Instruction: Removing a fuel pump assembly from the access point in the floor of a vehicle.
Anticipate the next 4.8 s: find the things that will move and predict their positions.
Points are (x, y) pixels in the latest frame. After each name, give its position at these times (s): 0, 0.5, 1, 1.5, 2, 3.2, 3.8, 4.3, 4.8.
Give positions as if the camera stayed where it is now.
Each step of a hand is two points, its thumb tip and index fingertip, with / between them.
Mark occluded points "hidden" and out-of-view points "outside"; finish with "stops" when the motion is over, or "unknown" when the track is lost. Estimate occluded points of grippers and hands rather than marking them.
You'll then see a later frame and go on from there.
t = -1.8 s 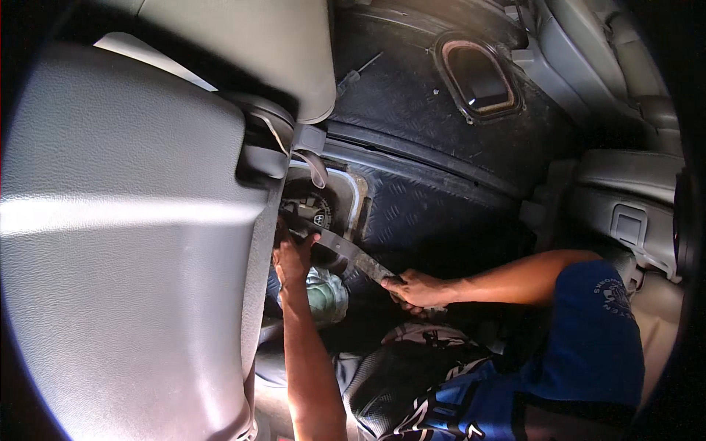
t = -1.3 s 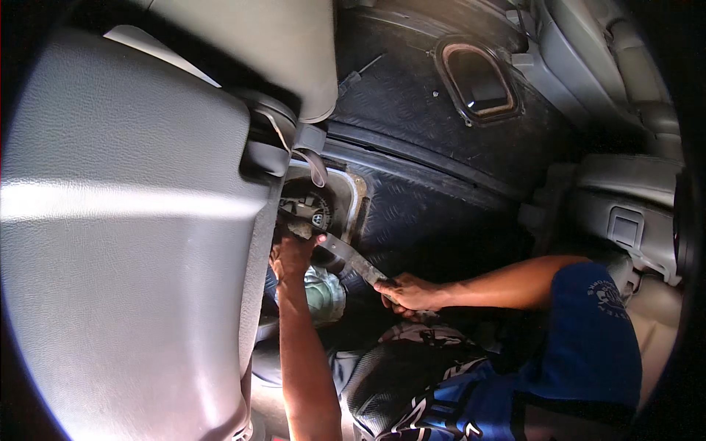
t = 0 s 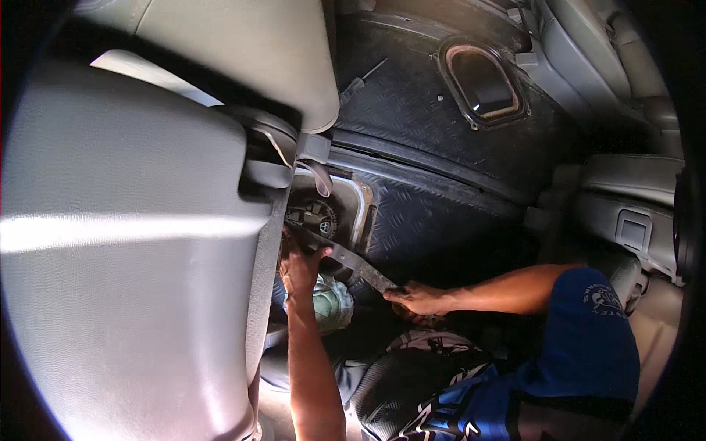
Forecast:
flat metal lock ring wrench: (366, 271) (364, 272) (365, 272) (374, 264) (375, 219) (367, 265) (366, 269) (372, 270) (380, 213)
left hand: (329, 250)/(282, 224) (335, 249)/(285, 220) (336, 255)/(291, 218) (346, 257)/(310, 219) (326, 247)/(287, 241) (328, 249)/(291, 230) (329, 249)/(288, 222) (334, 253)/(299, 215) (329, 241)/(290, 229)
right hand: (385, 295)/(402, 314) (382, 294)/(399, 316) (379, 296)/(396, 314) (388, 287)/(411, 301) (408, 227)/(432, 223) (390, 285)/(402, 295) (384, 288)/(397, 297) (384, 299)/(392, 292) (413, 225)/(420, 217)

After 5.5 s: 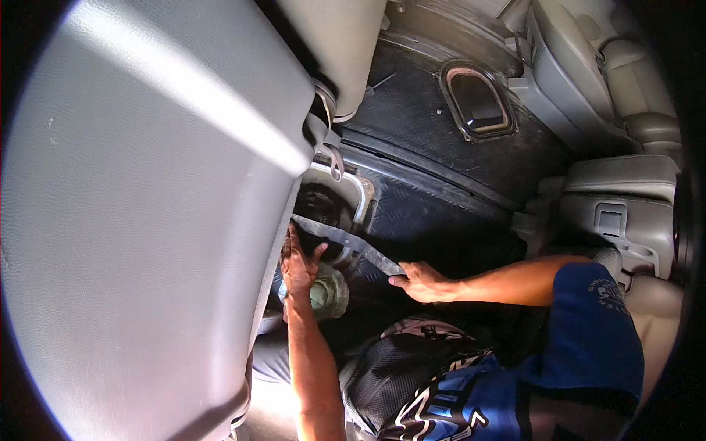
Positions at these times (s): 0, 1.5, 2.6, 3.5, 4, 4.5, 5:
flat metal lock ring wrench: (367, 251) (363, 267) (372, 210) (372, 249) (372, 249) (369, 238) (363, 246)
left hand: (328, 244)/(288, 222) (329, 246)/(292, 207) (298, 262)/(275, 258) (294, 288)/(277, 276) (284, 285)/(268, 274) (284, 284)/(267, 274) (396, 279)/(387, 265)
right hand: (390, 278)/(393, 270) (376, 292)/(384, 296) (405, 217)/(417, 214) (393, 263)/(406, 269) (393, 262)/(405, 271) (373, 252)/(380, 235) (298, 209)/(293, 183)

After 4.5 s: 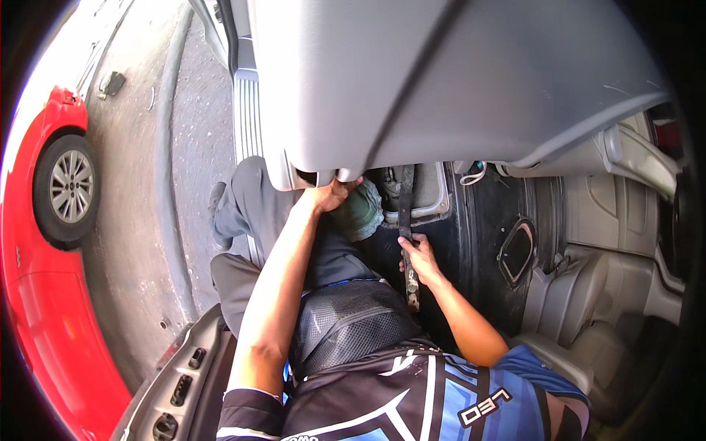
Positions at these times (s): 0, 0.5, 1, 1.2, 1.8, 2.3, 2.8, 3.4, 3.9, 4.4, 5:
flat metal lock ring wrench: (405, 229) (405, 228) (403, 230) (406, 233) (398, 236) (426, 235) (430, 230) (433, 227) (418, 232) (411, 234) (408, 234)
left hand: (364, 178)/(351, 159) (403, 266)/(403, 253) (415, 260)/(413, 253) (416, 260)/(413, 254) (394, 290)/(409, 269) (442, 282)/(451, 255) (437, 246)/(442, 234) (427, 263)/(430, 237) (424, 270)/(429, 245) (408, 266)/(424, 246) (404, 263)/(418, 241)
right hand: (400, 238)/(407, 237) (399, 163)/(414, 151) (406, 156)/(397, 165) (406, 156)/(400, 165) (397, 158)/(396, 163) (387, 174)/(389, 177) (386, 173)/(389, 174) (399, 164)/(401, 172) (409, 155)/(407, 165) (403, 158)/(402, 165) (400, 154)/(398, 160)

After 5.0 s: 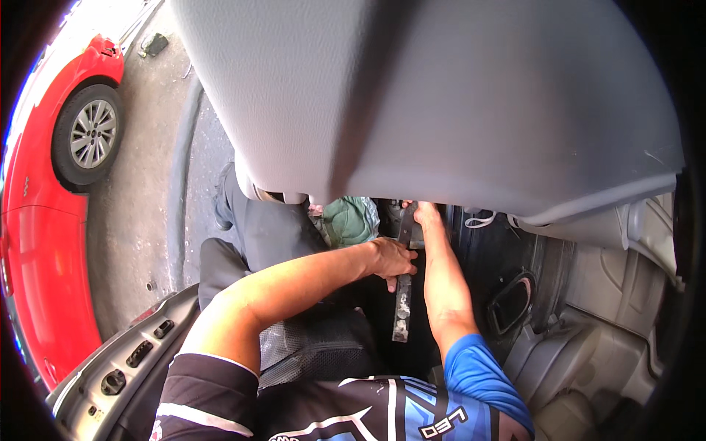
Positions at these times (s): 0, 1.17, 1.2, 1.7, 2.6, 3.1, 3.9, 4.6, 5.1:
flat metal lock ring wrench: (404, 262) (407, 266) (410, 265) (429, 252) (480, 313) (473, 329) (471, 319) stops
ribbed fuel pump lock ring: hidden hidden hidden hidden (417, 204) (417, 204) (396, 200) (381, 202) (395, 206)
left hand: (388, 292)/(410, 273) (398, 304)/(418, 281) (401, 305)/(421, 281) (417, 295)/(427, 267) (286, 203)/(287, 187) (312, 216)/(311, 199) (383, 191)/(377, 184) (373, 174)/(373, 169) (383, 216)/(395, 204)
right hand: (414, 179)/(411, 185) (408, 187)/(406, 192) (407, 188)/(405, 193) (406, 188)/(404, 194) (443, 259)/(451, 259) (459, 307)/(469, 307) (395, 216)/(393, 216) (392, 197)/(395, 192) (402, 215)/(403, 206)

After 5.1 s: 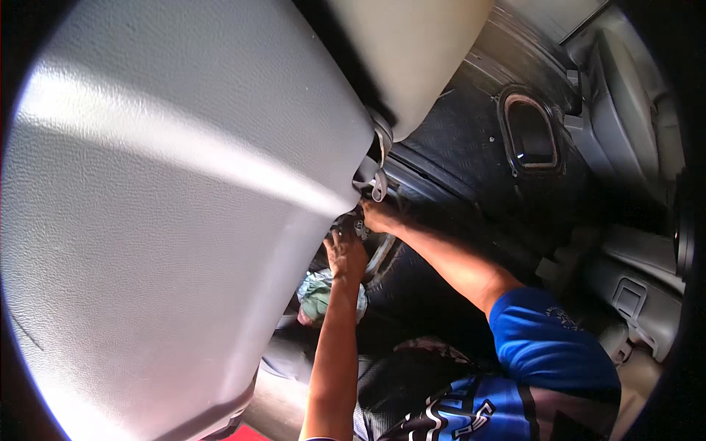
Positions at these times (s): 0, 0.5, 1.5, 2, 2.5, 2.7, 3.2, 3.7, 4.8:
left hand: (355, 243)/(350, 223) (355, 241)/(350, 218) (357, 244)/(348, 222) (354, 243)/(349, 222) (356, 244)/(349, 220) (355, 246)/(348, 221) (357, 244)/(350, 220) (356, 243)/(349, 216) (333, 239)/(330, 224)
right hand: (368, 214)/(361, 206) (364, 209)/(357, 196) (360, 206)/(357, 190) (361, 211)/(358, 196) (356, 209)/(353, 196) (358, 207)/(360, 197) (365, 211)/(355, 194) (361, 210)/(358, 193) (358, 216)/(356, 202)

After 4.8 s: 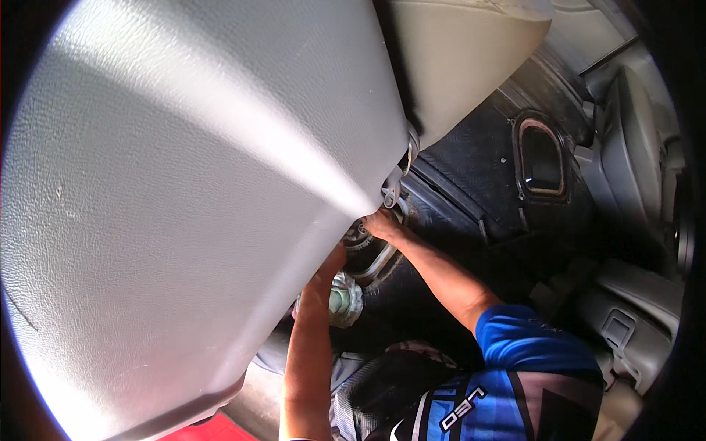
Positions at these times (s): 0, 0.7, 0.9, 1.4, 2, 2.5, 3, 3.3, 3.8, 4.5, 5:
ribbed fuel pump lock ring: (354, 232) (351, 232) (351, 230) (362, 229) (529, 156) (547, 168) stops
left hand: (335, 239)/(334, 224) (340, 240)/(333, 219) (338, 236)/(332, 219) (334, 242)/(322, 228) (347, 239)/(348, 218) (349, 280)/(340, 265) (348, 284)/(345, 273) (340, 239)/(335, 223) (332, 249)/(328, 233) (335, 241)/(332, 228) (331, 239)/(325, 226)
right hand: (362, 219)/(362, 205) (360, 215)/(358, 199) (371, 206)/(360, 194) (386, 214)/(385, 195) (543, 173)/(545, 175) (489, 176)/(497, 162) (371, 230)/(371, 215) (374, 227)/(372, 214) (348, 219)/(354, 200) (336, 195)/(338, 187) (340, 214)/(336, 199)

